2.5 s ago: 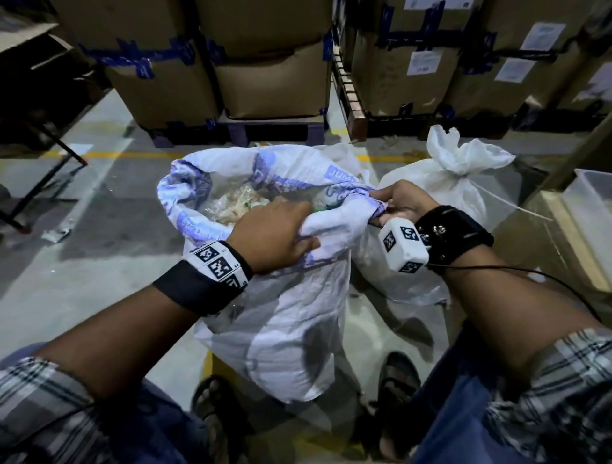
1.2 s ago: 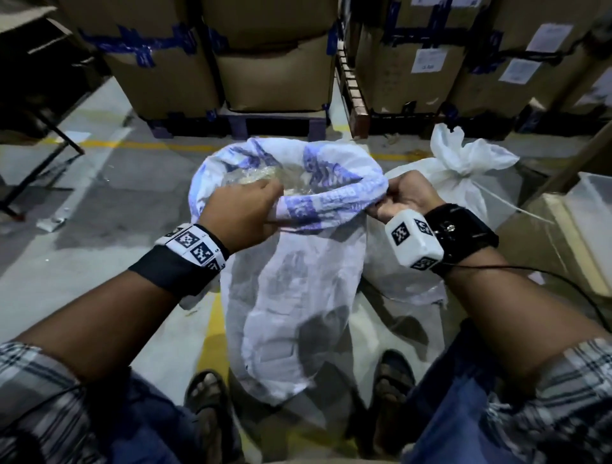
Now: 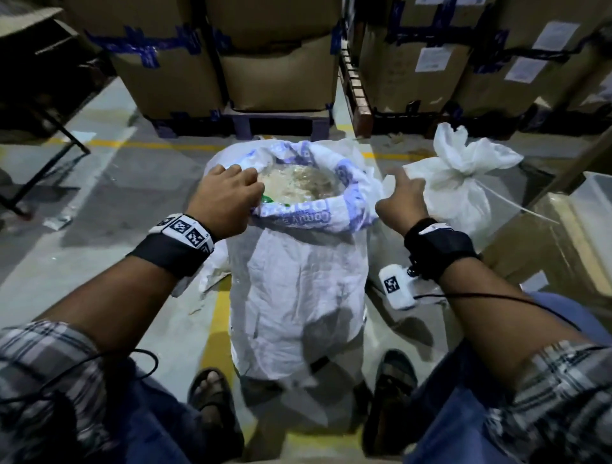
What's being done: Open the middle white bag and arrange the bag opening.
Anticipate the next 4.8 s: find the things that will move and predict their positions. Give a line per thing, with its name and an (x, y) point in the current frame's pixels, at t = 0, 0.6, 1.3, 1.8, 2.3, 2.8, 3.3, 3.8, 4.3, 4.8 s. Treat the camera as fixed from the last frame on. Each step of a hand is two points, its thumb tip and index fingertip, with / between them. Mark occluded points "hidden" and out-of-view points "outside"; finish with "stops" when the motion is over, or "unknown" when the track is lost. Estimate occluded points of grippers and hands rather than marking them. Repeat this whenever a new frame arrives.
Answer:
white sack with blue-printed rim: (296, 254) (297, 265) (301, 264) (302, 267) (301, 269) (303, 277) (273, 274) (154, 264) (130, 271) (114, 264)
left hand: (239, 213)/(247, 205) (315, 243)/(314, 200) (299, 234)/(318, 219) (260, 179)/(238, 178) (222, 205)/(223, 204) (248, 204)/(232, 198) (175, 196)/(181, 176) outside (41, 213)/(21, 225) outside
right hand: (386, 202)/(386, 176) (370, 212)/(351, 200) (390, 203)/(387, 208) (389, 184)/(395, 202) (394, 215)/(391, 216) (368, 229)/(379, 226) (354, 229)/(346, 219) (199, 228)/(183, 213) (172, 243)/(162, 232) (139, 235)/(136, 220)

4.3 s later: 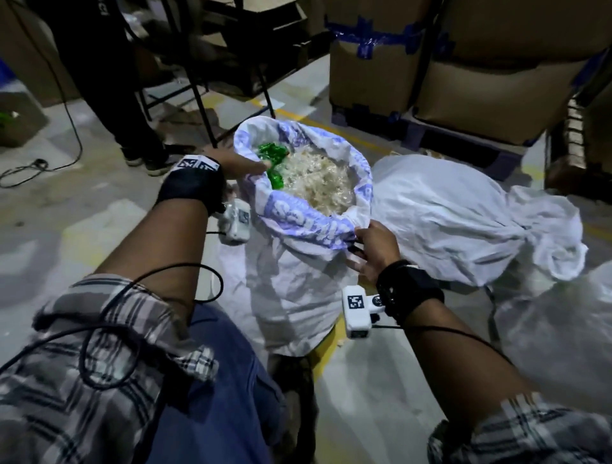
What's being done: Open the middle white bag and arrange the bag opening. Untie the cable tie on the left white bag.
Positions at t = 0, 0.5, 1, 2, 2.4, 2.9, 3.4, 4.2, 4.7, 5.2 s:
white sack with blue-printed rim: (292, 239) (282, 227) (299, 235) (279, 202) stops
plain white woven sack: (449, 218) (449, 218) (449, 218) (451, 212) (456, 205) (480, 284) (487, 301) (500, 295) (487, 297) (475, 295)
left hand: (273, 170)/(251, 172) (220, 144)/(218, 137) (293, 141)/(280, 118) (446, 235)/(442, 237) (446, 229)/(445, 231) (491, 263)/(484, 216) (520, 270)/(493, 260) (524, 237)/(514, 248) (534, 240)/(488, 253) (502, 235)/(548, 216)
right hand: (355, 239)/(351, 225) (331, 219)/(335, 204) (335, 224)/(340, 215) (527, 257)/(541, 261) (538, 208)/(541, 216) (560, 199)/(561, 211) outside (553, 292)/(585, 229) (539, 291)/(570, 238) (540, 293)/(554, 251)

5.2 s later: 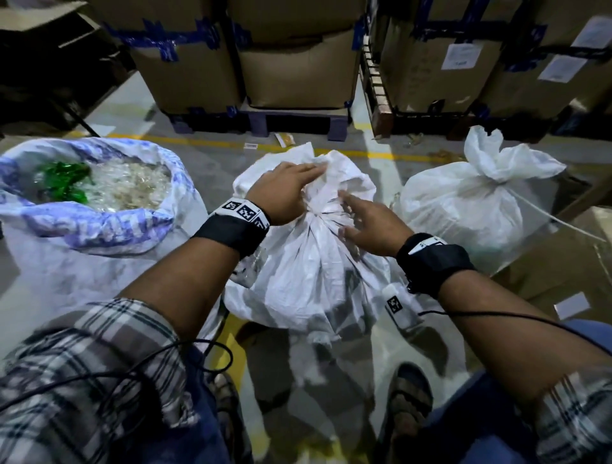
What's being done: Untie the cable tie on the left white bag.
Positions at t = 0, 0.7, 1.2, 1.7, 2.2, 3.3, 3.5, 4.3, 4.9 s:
plain white woven sack: (306, 251) (307, 258) (308, 261) (309, 267) (315, 271) (313, 273) (312, 273) (307, 273) (308, 280)
white cable tie: (320, 212) (321, 224) (324, 226) (325, 230) (327, 234) (328, 238) (320, 225) (295, 225) (292, 233)
left hand: (298, 195)/(324, 167) (313, 222)/(320, 215) (318, 236)/(323, 221) (319, 244)/(323, 225) (313, 244)/(328, 233) (327, 254)/(325, 238) (338, 238)/(321, 232) (305, 234)/(298, 211) (303, 243)/(298, 232)
right hand: (342, 229)/(342, 192) (327, 223)/(329, 223) (336, 224)/(336, 229) (334, 226)/(335, 233) (340, 228)/(340, 234) (339, 233)/(341, 240) (341, 234)/(336, 236) (321, 251)/(311, 240) (325, 249)/(320, 248)

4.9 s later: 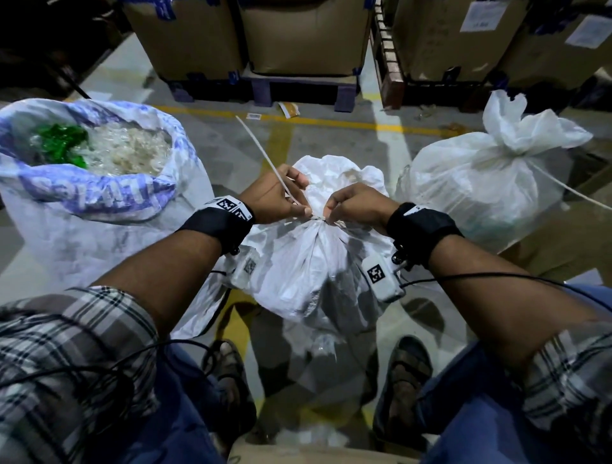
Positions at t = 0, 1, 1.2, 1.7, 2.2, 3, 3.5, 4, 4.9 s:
white cable tie: (298, 203) (296, 202) (295, 202) (302, 201) (321, 207) (322, 209) (338, 204) (335, 205) (333, 202)
left hand: (309, 213)/(304, 201) (307, 215)/(302, 190) (307, 215)/(302, 191) (313, 216)/(312, 205) (326, 228)/(324, 214) (306, 211)/(303, 205) (311, 204)/(306, 201) (325, 211)/(320, 206) (319, 203)/(311, 191)
right hand: (332, 219)/(327, 219) (326, 219)/(326, 220) (325, 219)/(326, 220) (329, 216)/(330, 220) (330, 217)/(332, 220) (341, 209)/(340, 210) (340, 207)/(339, 209) stops

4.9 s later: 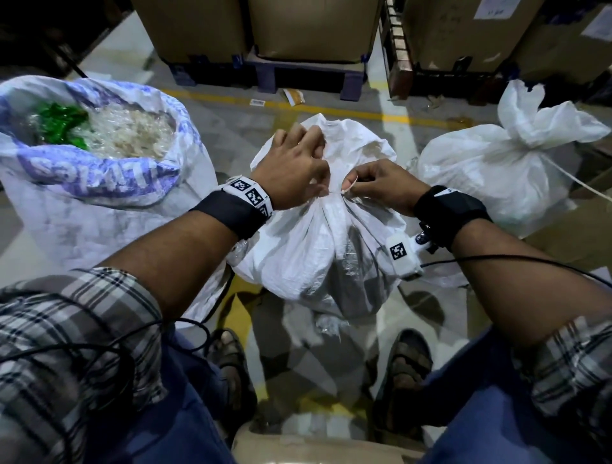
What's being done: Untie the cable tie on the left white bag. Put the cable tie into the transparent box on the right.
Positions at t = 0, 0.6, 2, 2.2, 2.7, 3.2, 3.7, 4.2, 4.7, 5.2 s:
plain white woven sack: (327, 234) (329, 234) (327, 227) (332, 227) (402, 353) stops
white cable tie: (342, 192) (341, 191) (380, 119) (371, 129) (343, 142) (381, 104) (463, 74) (545, 131) outside outside
left hand: (328, 193)/(319, 180) (336, 196)/(333, 184) (354, 214)/(330, 183) (366, 186)/(335, 183) (351, 144)/(339, 164) (370, 116)/(350, 151) (442, 91)/(416, 114) (581, 113)/(567, 115) outside outside
right hand: (348, 195)/(347, 196) (347, 194)/(346, 195) (384, 88)/(387, 88) (375, 103)/(377, 105) (362, 147)/(364, 135) (379, 134)/(381, 138) (477, 92)/(466, 105) (564, 137)/(556, 151) outside outside

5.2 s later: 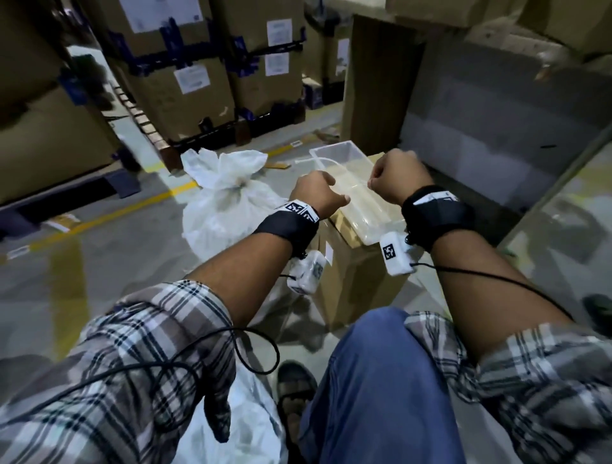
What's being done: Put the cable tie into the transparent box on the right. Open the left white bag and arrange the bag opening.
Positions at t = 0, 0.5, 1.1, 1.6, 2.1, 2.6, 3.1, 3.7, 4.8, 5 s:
plain white woven sack: (244, 421) (244, 421) (244, 421) (244, 421) (244, 421) (244, 421) (171, 436) (62, 372) (63, 342) (7, 368)
white cable tie: (349, 172) (360, 186) (352, 190) (335, 173) (335, 173) hidden hidden hidden hidden hidden
left hand: (349, 195)/(330, 181) (359, 201)/(335, 178) (359, 203)/(334, 179) (356, 198)/(333, 178) (211, 277)/(203, 280) outside outside/(129, 442) outside outside outside
right hand: (374, 178)/(372, 180) (377, 178)/(379, 173) (352, 190)/(353, 193) (363, 188)/(365, 187) (210, 261)/(212, 265) (143, 396)/(145, 393) (118, 391)/(124, 389) (27, 352)/(15, 290) outside outside

